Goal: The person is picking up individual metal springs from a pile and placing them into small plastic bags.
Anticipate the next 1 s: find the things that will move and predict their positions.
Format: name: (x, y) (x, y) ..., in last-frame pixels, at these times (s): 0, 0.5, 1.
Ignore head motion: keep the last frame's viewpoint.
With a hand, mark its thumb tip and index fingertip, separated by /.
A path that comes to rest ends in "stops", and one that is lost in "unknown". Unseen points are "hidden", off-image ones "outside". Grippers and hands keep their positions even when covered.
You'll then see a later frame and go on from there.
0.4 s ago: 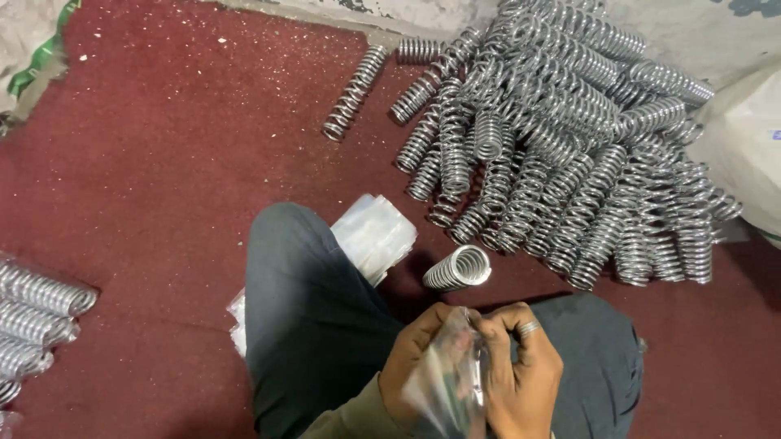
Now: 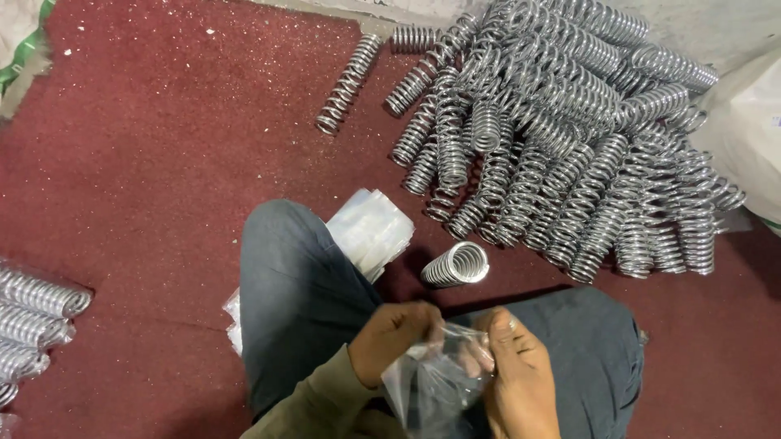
clear plastic bag: (437, 378) (485, 286) (474, 298)
left hand: (431, 308)/(437, 347) (450, 234)/(457, 239) (437, 257)/(443, 266)
right hand: (499, 308)/(491, 349) (488, 243)/(482, 249) (472, 237)/(476, 248)

